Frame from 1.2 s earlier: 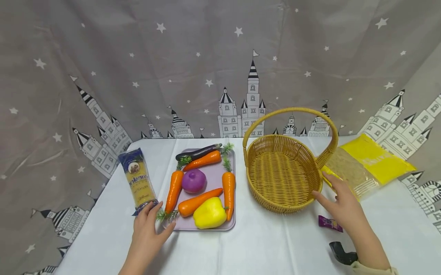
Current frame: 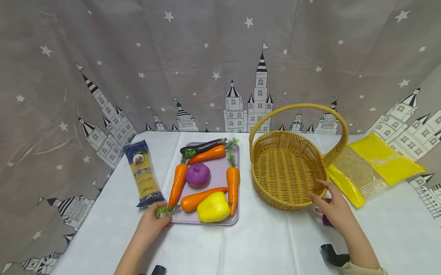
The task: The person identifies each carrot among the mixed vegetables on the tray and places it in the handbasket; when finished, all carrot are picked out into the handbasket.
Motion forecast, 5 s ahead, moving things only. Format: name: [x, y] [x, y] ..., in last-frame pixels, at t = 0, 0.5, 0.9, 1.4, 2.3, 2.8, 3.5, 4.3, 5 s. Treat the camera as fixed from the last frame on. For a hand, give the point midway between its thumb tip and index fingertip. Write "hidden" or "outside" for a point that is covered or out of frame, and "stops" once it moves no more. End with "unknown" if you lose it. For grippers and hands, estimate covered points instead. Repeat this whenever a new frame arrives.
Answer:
orange carrot with green leaves: [233, 188] [233, 188] [233, 188] [233, 188] [233, 188] [233, 188] [227, 189] [229, 182] [240, 173]
right hand: [304, 187] [307, 189] [307, 189] [305, 179] [228, 195] [223, 189] [214, 187] [216, 180] [225, 174]

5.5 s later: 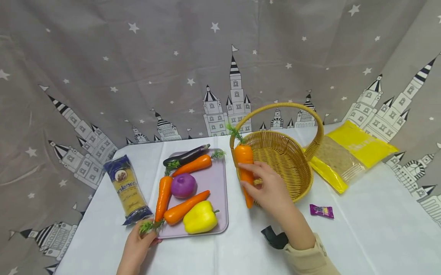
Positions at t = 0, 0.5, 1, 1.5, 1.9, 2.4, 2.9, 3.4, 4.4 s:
orange carrot with green leaves: [246, 171] [259, 167] [260, 174] [255, 176] [254, 177] [258, 176] stops
right hand: [232, 175] [246, 168] [248, 173] [248, 178] [247, 178] [242, 167] [193, 175] [185, 189] [187, 205]

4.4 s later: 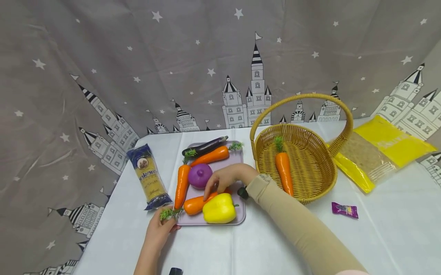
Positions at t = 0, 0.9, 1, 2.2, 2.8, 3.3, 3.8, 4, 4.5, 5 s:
orange carrot with green leaves: [204, 202] [205, 200] [204, 199] [255, 176] [312, 160] [306, 162] [301, 167] [300, 169] [297, 171] [296, 172]
right hand: [205, 196] [205, 197] [204, 195] [263, 186] [309, 173] [294, 169] [288, 173] [287, 174] [286, 174] [278, 166]

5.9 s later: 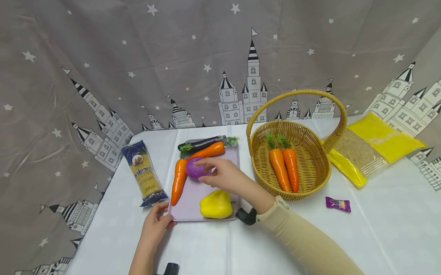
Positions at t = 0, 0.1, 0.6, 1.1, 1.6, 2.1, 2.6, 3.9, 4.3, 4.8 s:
orange carrot with green leaves: [179, 180] [179, 180] [178, 180] [178, 180] [178, 177] [174, 168] [176, 162] [269, 166] [303, 157] [305, 162]
right hand: [189, 172] [183, 174] [169, 177] [168, 177] [164, 176] [160, 168] [164, 162] [261, 169] [291, 158] [291, 163]

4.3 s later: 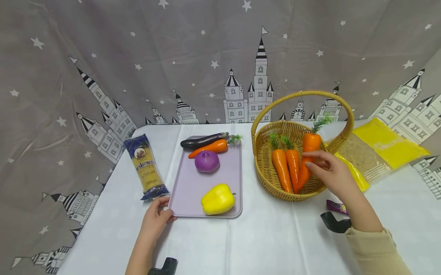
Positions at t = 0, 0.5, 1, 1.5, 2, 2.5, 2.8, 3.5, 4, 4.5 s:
orange carrot with green leaves: [308, 159] [308, 163] [305, 167] stops
right hand: [295, 159] [294, 164] [295, 158] [262, 160] [226, 163] [216, 154] [217, 151] [215, 148] [213, 143] [213, 142]

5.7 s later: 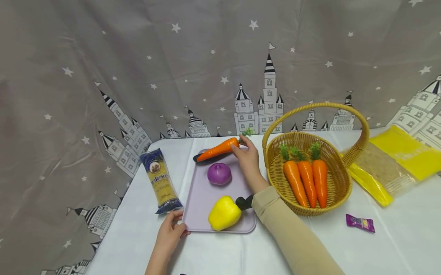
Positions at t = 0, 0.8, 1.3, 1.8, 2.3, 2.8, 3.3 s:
orange carrot with green leaves: [220, 149] [229, 159] [270, 167] [304, 158] [299, 169] [291, 173] [285, 174]
right hand: [228, 140] [240, 144] [280, 147] [312, 140] [297, 151] [282, 156] [275, 159]

